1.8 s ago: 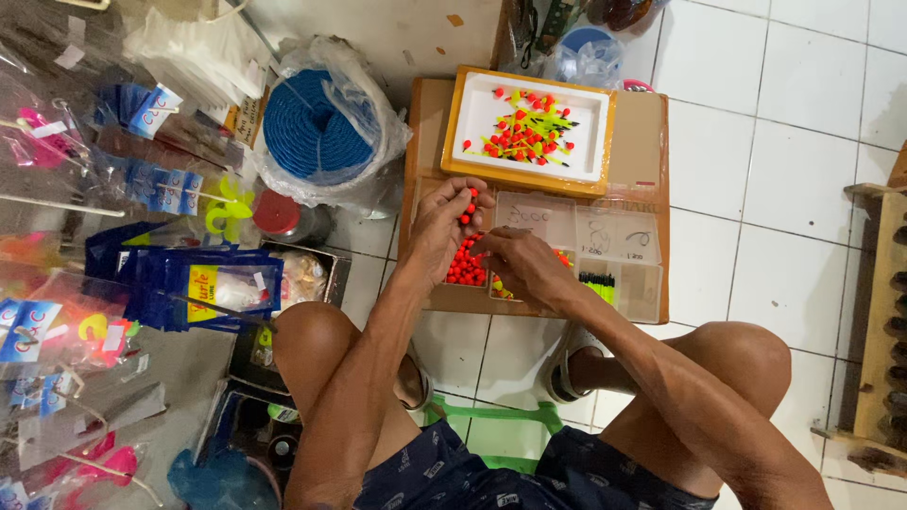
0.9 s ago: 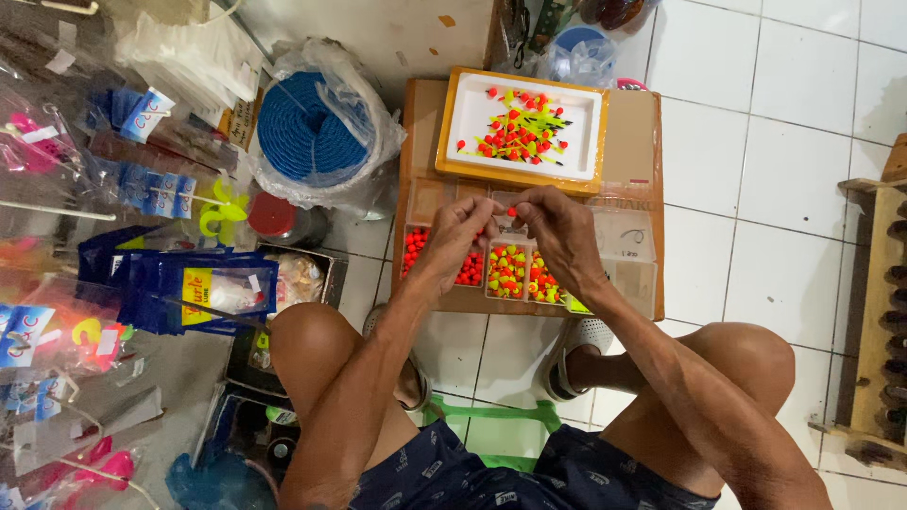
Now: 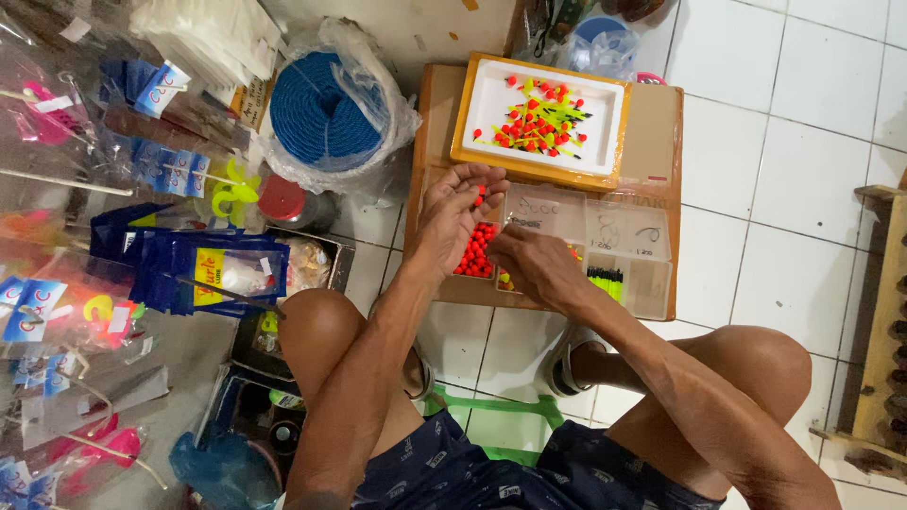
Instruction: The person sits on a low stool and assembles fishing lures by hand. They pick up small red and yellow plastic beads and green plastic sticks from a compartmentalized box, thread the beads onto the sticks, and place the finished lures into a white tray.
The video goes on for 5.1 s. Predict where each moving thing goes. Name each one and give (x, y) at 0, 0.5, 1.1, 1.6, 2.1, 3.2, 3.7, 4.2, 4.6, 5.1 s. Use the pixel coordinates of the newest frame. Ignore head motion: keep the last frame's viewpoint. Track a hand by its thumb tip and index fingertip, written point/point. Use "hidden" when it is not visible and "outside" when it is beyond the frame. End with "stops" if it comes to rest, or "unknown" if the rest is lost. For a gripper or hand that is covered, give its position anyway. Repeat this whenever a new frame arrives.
small red bead: (482, 191) (473, 190) (462, 189) (474, 197) hidden hidden (537, 187) hidden hidden hidden
left hand: (480, 188)/(486, 169) (509, 213)/(513, 169) (458, 173)/(467, 153) (464, 182)/(474, 156) (484, 189)/(495, 161) (474, 175)/(498, 164) (437, 157)/(467, 145) (387, 141)/(419, 128) stops
right hand: (495, 256)/(494, 257) (515, 213)/(506, 202) (501, 233)/(499, 225) (501, 208)/(497, 197) (493, 217)/(490, 208) (495, 212)/(492, 205) (545, 183)/(535, 180) (485, 250)/(478, 251) (492, 206)/(485, 198) (474, 132)/(474, 125)

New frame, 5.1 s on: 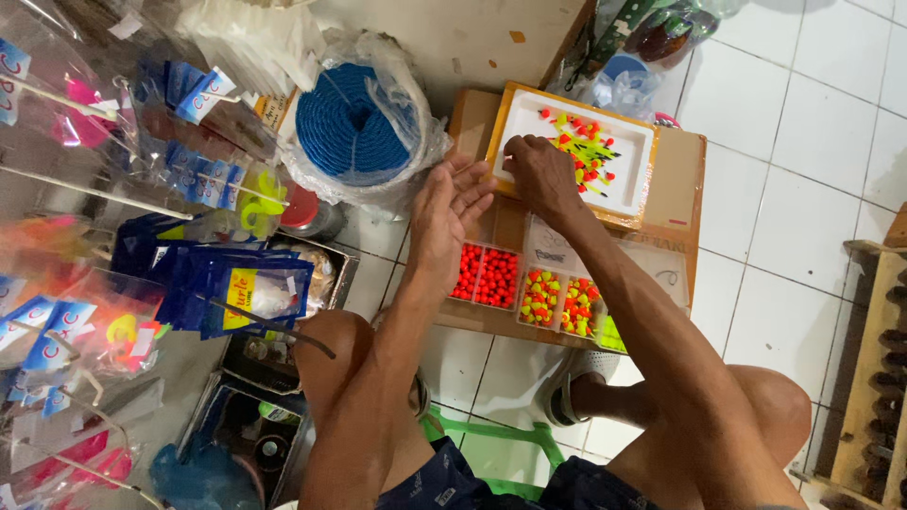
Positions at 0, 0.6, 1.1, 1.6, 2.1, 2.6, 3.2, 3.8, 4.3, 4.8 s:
left hand: (439, 169)/(465, 157) (448, 171)/(473, 160) (455, 170)/(484, 161) (461, 172)/(487, 165) (468, 175)/(491, 165) (473, 177)/(488, 165) (471, 181)/(486, 168) (472, 179)/(487, 167) stops
right hand: (507, 162)/(508, 155) (506, 159)/(515, 155) (555, 131)/(542, 115) (556, 125)/(545, 115) (552, 138)/(539, 128) (534, 151)/(536, 145) (510, 283)/(513, 279) (500, 284)/(501, 279) (541, 211)/(539, 211) (535, 143)/(537, 134)

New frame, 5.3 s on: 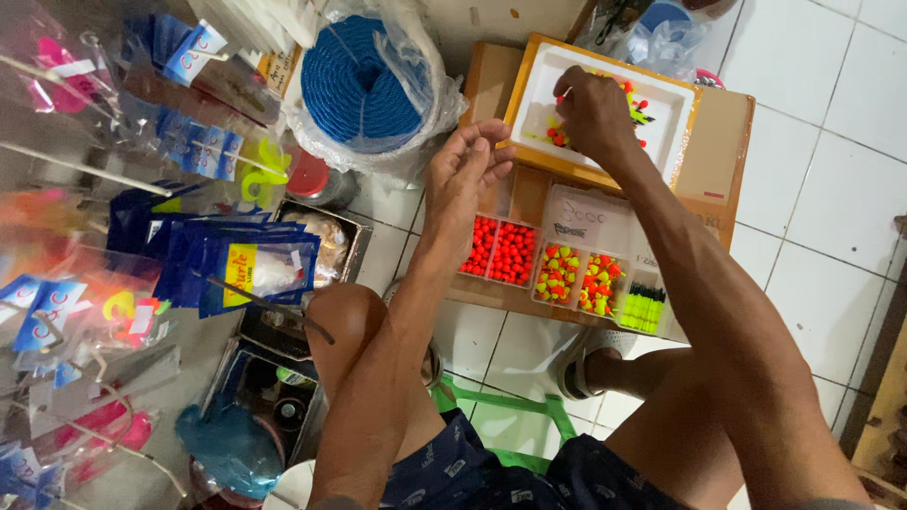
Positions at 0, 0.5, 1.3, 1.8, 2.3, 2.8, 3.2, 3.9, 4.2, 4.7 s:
small red bead: hidden hidden (499, 200) (477, 229) hidden hidden hidden hidden hidden hidden
left hand: (485, 140)/(498, 126) (515, 164)/(549, 173) (506, 204)/(508, 185) (475, 234)/(486, 227) (476, 238)/(478, 241) (511, 224)/(505, 232) (528, 225)/(530, 229) (524, 226)/(512, 230) (517, 227)/(524, 217) (557, 199)/(571, 190)
right hand: (569, 105)/(563, 94) (555, 192)/(537, 188) (622, 184)/(609, 179) (628, 188)/(612, 185) (656, 164)/(646, 163) (653, 141)/(649, 137) (587, 143)/(563, 136) (577, 132)/(572, 131) (594, 116)/(581, 113) (622, 176)/(603, 163)

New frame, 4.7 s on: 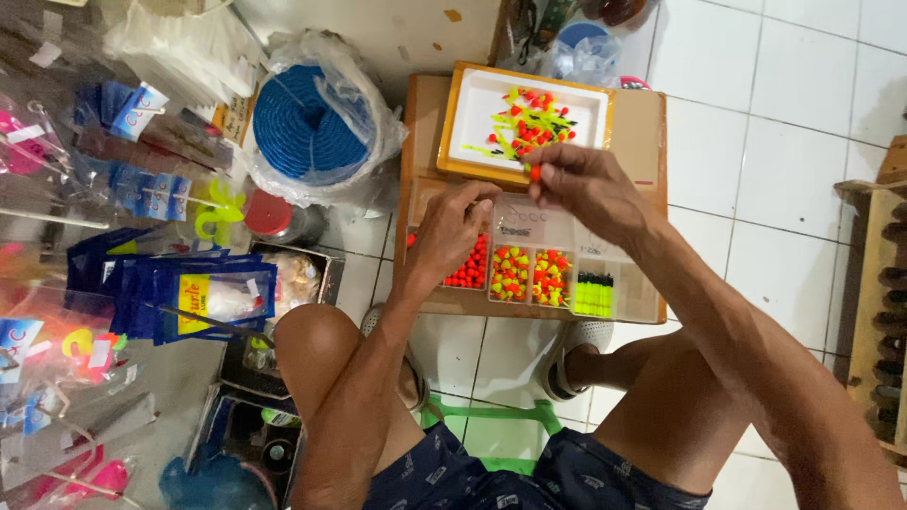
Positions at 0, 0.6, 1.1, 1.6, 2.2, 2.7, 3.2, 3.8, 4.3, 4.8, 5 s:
red and yellow float bead: (534, 173) (547, 236) (552, 240) hidden hidden hidden hidden hidden hidden hidden hidden
left hand: (488, 200)/(500, 191) (542, 227)/(546, 224) (527, 223)/(527, 216) (525, 225)/(531, 218) (529, 227)/(537, 222) (527, 226)/(537, 221) (526, 224)/(535, 218) (519, 227)/(528, 219) (525, 228)/(534, 222) (515, 211)/(524, 203) (509, 188)/(510, 177)
right hand: (541, 171)/(524, 163) (550, 237)/(543, 223) (550, 240)/(541, 231) (576, 248)/(567, 241) (565, 268)/(568, 267) (574, 262)/(566, 259) (569, 245)/(566, 245) (560, 143)/(561, 121) (560, 145)/(559, 138) (567, 132)/(576, 124) (549, 152)/(552, 143)

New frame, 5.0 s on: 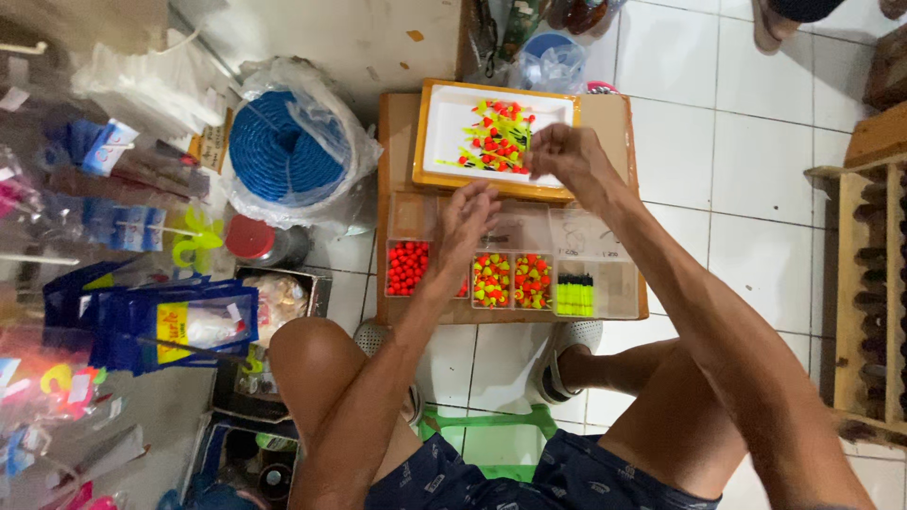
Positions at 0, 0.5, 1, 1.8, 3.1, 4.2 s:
green stick with black tip: (529, 144) (489, 219) (500, 214) (512, 215) (509, 218) (565, 278)
red and yellow float bead: hidden (498, 234) (504, 239) (501, 240) (505, 253) (529, 266)
left hand: (486, 195)/(487, 184) (487, 216)/(504, 205) (496, 214)/(513, 209) (504, 214)/(519, 207) (512, 225)/(526, 230) (538, 247)/(542, 245)
right hand: (523, 157)/(525, 148) (513, 235)/(505, 224) (515, 230)/(506, 219) (520, 224)/(506, 206) (570, 251)/(555, 227) (575, 288)/(569, 271)

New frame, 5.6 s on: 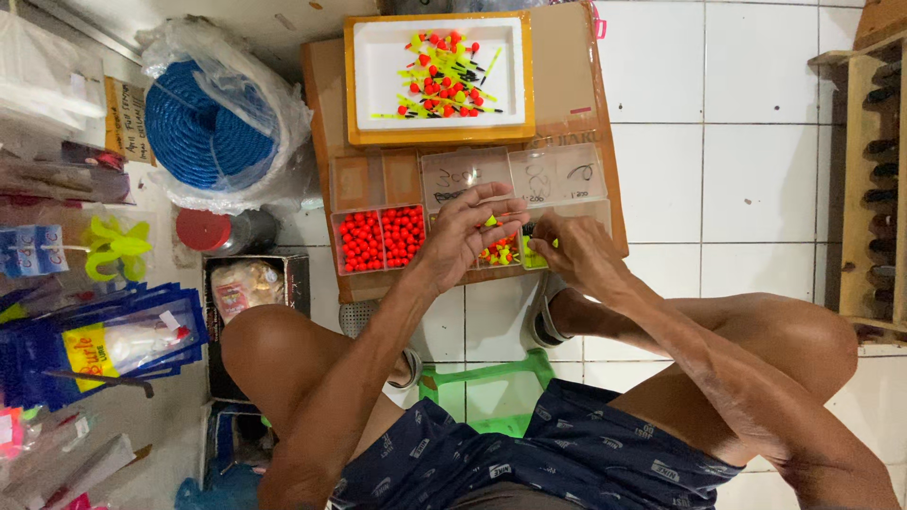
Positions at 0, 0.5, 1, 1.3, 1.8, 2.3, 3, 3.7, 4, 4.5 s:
red and yellow float bead: (490, 221) (492, 219) (511, 207) (528, 188) (510, 214) (503, 218) hidden hidden hidden hidden
left hand: (492, 209)/(508, 187) (488, 202)/(506, 181) (473, 186)/(507, 180) (471, 193)/(488, 177) (369, 227)/(382, 228) (369, 219)/(379, 225) (399, 211)/(399, 218) (403, 223)/(404, 217) (397, 225)/(411, 208) (404, 220)/(416, 217)
right hand: (535, 245)/(541, 241) (526, 226)/(515, 213) (519, 214)/(514, 202) (532, 195)/(534, 186) (516, 223)/(511, 210) (515, 220)/(503, 214) (496, 237)/(493, 238) (484, 151)/(476, 140) (466, 97)/(455, 87) (426, 100)/(413, 108)

